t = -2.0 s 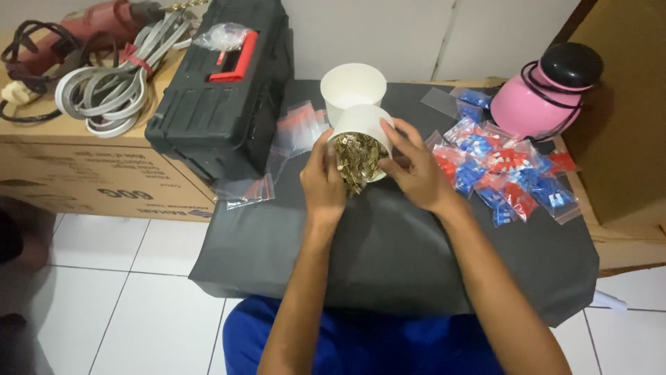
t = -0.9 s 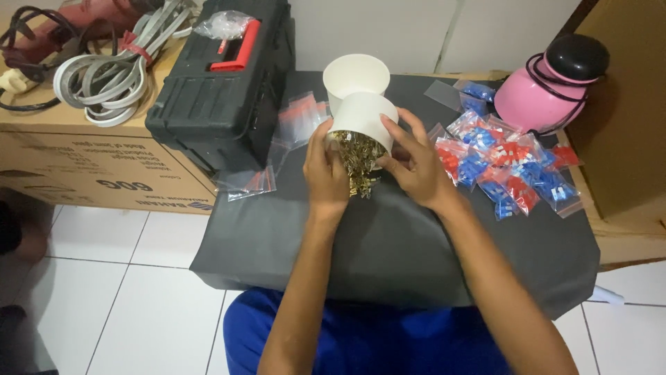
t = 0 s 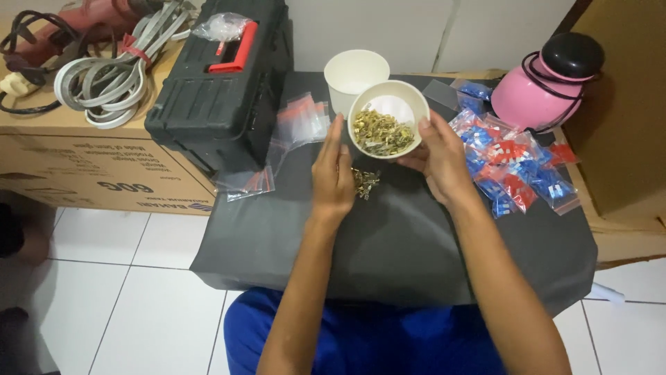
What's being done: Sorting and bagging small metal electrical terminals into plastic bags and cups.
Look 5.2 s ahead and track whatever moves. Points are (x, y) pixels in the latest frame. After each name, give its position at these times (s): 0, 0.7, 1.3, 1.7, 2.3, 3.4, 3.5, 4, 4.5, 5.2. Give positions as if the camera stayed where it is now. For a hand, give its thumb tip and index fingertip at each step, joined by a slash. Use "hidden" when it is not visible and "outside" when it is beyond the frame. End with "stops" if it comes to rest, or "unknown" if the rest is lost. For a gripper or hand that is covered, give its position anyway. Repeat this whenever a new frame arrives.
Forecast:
white paper cup of brass terminals: (388, 121) (408, 123) (413, 114) stops
small clear zip bag: hidden hidden hidden hidden hidden hidden hidden (412, 136) (433, 182) (442, 176)
left hand: (341, 149)/(340, 117) (395, 157)/(378, 121) (402, 147)/(394, 127) (399, 149)/(391, 122) (362, 160)/(354, 139) (323, 161)/(304, 146) (320, 160)/(299, 146) (417, 191)/(418, 163) (375, 182)/(386, 175) (365, 172)/(368, 167)
right hand: (424, 118)/(420, 104) (433, 115)/(420, 133) (426, 117)/(449, 101) (426, 122)/(451, 104) (388, 141)/(391, 127) (343, 160)/(337, 153) (343, 161)/(337, 153) (425, 153)/(427, 149) (459, 194)/(454, 183) (397, 165)/(390, 152)

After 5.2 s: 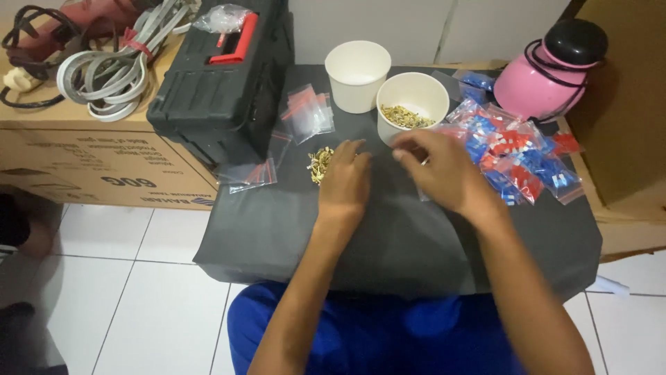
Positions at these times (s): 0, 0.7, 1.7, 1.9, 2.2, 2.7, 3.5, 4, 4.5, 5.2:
pile of brass terminals: (321, 165) (345, 151) (340, 151) (353, 156) (346, 159) (349, 160) (328, 165) (317, 168) (317, 168) hidden
left hand: (366, 163)/(369, 158) (348, 151)/(354, 148) (346, 168)/(351, 165) (350, 157)/(356, 158) (338, 157)/(345, 151) (338, 159)/(344, 158) (361, 158)/(358, 161) (371, 173)/(373, 166) (385, 174)/(384, 170) (359, 153)/(363, 153)
right hand: (398, 154)/(391, 141) (367, 162)/(359, 160) (367, 167)/(365, 170) (372, 165)/(373, 166) (373, 162)/(371, 164) (372, 161)/(367, 161) (378, 163)/(376, 160) (400, 172)/(391, 167) (401, 175)/(400, 171) (394, 174)/(392, 168)

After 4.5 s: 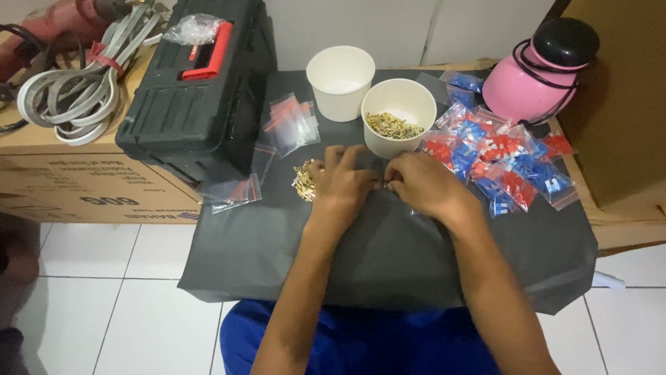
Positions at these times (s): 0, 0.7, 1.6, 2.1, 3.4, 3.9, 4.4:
pile of brass terminals: (306, 180) hidden (326, 181) (332, 180) (332, 181) (330, 179) (326, 173)
left hand: (375, 185)/(373, 180) (346, 165)/(350, 164) (307, 165)/(316, 155) (323, 169)/(337, 153) (336, 204)/(337, 197) (334, 203)/(337, 200) (367, 197)/(368, 190)
right hand: (391, 185)/(389, 181) (384, 185)/(382, 178) (379, 176)/(376, 171) (342, 200)/(339, 192) (363, 186)/(365, 188) (366, 187)/(367, 187) (380, 188)/(386, 191)

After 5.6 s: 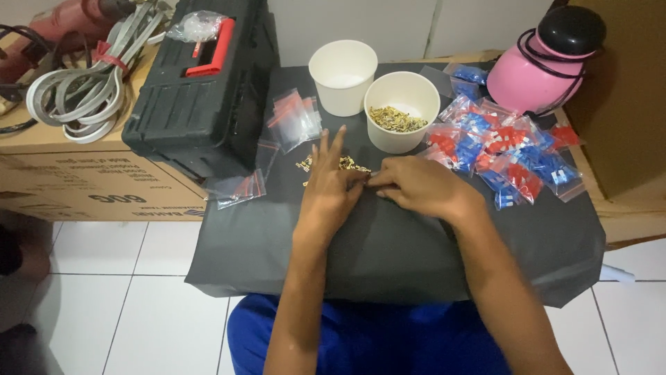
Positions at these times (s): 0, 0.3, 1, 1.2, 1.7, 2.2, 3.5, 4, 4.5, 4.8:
left hand: (363, 183)/(369, 179) (360, 184)/(364, 179) (357, 185)/(356, 178) (352, 184)/(352, 180) (351, 183)/(351, 178) (350, 176)/(351, 168) (336, 171)/(343, 160) (337, 173)/(344, 162) (343, 179)/(345, 170) (344, 181)/(345, 174)
right hand: (379, 188)/(375, 188) (376, 187)/(372, 187) (371, 189)/(369, 189) (376, 183)/(373, 183) (377, 178)/(374, 170) (393, 166)/(377, 162) (367, 170)/(359, 169) (361, 150)/(353, 146) (360, 178)/(356, 172) (360, 174)/(355, 172)

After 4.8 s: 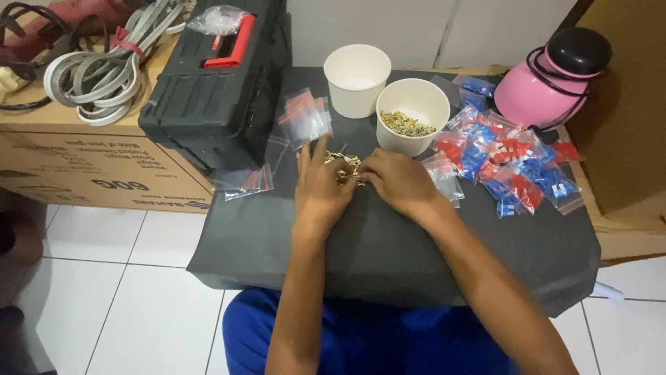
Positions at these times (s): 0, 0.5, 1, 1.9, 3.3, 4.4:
pile of brass terminals: (347, 168) (349, 169) (347, 169) (347, 169) (350, 169) (328, 174)
small bunch of silver terminals: hidden hidden hidden (366, 184) (376, 179) (407, 176)
left hand: (351, 181)/(352, 174) (348, 182)/(352, 176) (351, 183)/(353, 179) (356, 189)/(360, 182) (354, 172)/(357, 163) (394, 187)/(390, 183)
right hand: (367, 175)/(362, 173) (373, 165)/(364, 161) (372, 165)/(361, 165) (378, 186)/(373, 178) (382, 184)/(379, 180) (430, 193)/(429, 174)

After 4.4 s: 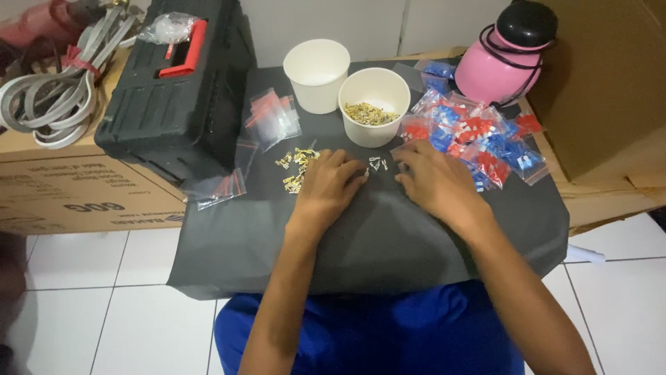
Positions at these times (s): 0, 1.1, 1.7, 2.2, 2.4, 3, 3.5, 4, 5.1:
pile of brass terminals: (299, 170) (299, 170) (321, 167) (304, 172) (302, 174) (303, 175) (305, 175) (302, 176) (303, 180)
small bunch of silver terminals: (377, 165) (378, 169) (365, 174) hidden hidden hidden hidden hidden hidden
left hand: (365, 177)/(361, 173) (367, 175)/(378, 164) (316, 148)/(321, 140) (290, 164)/(295, 157) (280, 168)/(286, 161) (287, 168)/(292, 166) (284, 152)/(288, 155) (284, 157)/(284, 148) (278, 157)/(284, 146)
right hand: (400, 178)/(397, 160) (397, 174)/(380, 166) (367, 176)/(358, 167) (314, 181)/(308, 174) (310, 170)/(307, 162) (306, 166)/(305, 164) (310, 161)/(307, 160) (306, 169)/(301, 166) (305, 155)/(303, 157)

